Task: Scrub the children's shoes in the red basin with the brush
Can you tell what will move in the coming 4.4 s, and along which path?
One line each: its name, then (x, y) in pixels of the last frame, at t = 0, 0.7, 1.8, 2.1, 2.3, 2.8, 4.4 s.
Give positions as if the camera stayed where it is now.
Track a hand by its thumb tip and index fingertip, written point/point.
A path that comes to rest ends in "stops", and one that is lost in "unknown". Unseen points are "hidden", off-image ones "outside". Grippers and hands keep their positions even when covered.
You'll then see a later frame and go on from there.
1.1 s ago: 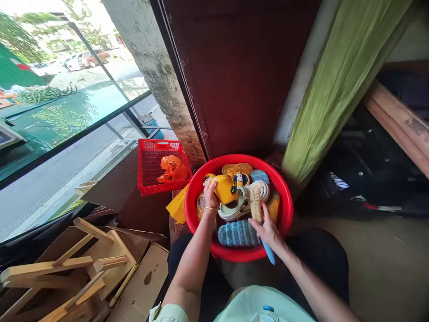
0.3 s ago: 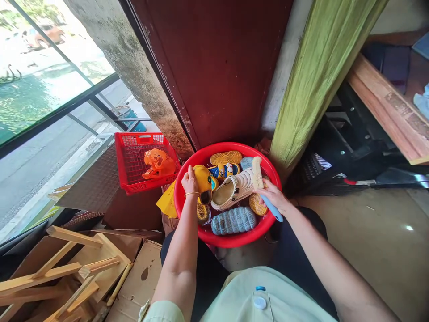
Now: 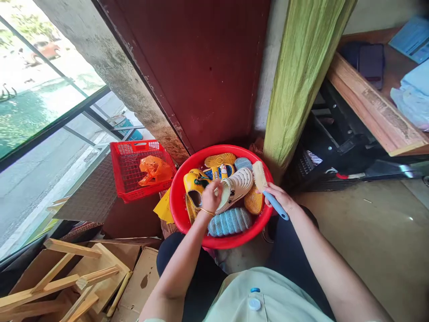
scrub brush with blue handle: (267, 190) (258, 186) (251, 188) stops
yellow child's clog with charm: (253, 200) (254, 192) (234, 197) (235, 197) (235, 197) (237, 197) (232, 192)
left hand: (223, 189)/(223, 182) (253, 200)/(248, 191) (213, 181)/(217, 188) (213, 181)/(217, 190) (213, 182)/(217, 189) (213, 181)/(217, 190) (210, 180)/(218, 181)
right hand: (263, 189)/(260, 188) (256, 189)/(251, 184) (244, 202)/(247, 184) (245, 202)/(248, 184) (245, 202)/(248, 184) (244, 202)/(248, 184) (246, 197)/(246, 187)

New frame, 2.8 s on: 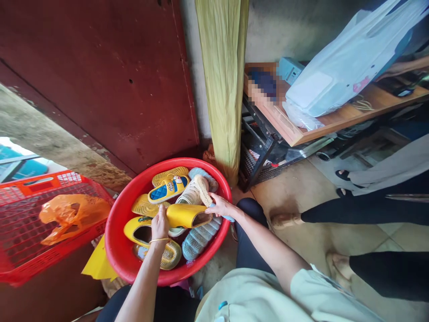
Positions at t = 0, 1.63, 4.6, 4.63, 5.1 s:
scrub brush with blue handle: (208, 197) (209, 198) (202, 228) (202, 227) (201, 205)
yellow child's clog with charm: (186, 216) (179, 214) (151, 246) (151, 245) (141, 234)
left hand: (164, 204)/(172, 211) (158, 204)/(171, 202) (166, 207)/(166, 204) (168, 207)/(166, 204) (152, 202)/(162, 199)
right hand: (205, 213)/(205, 194) (205, 208)/(204, 197) (198, 230)/(191, 223) (198, 230)/(191, 223) (197, 208)/(195, 202)

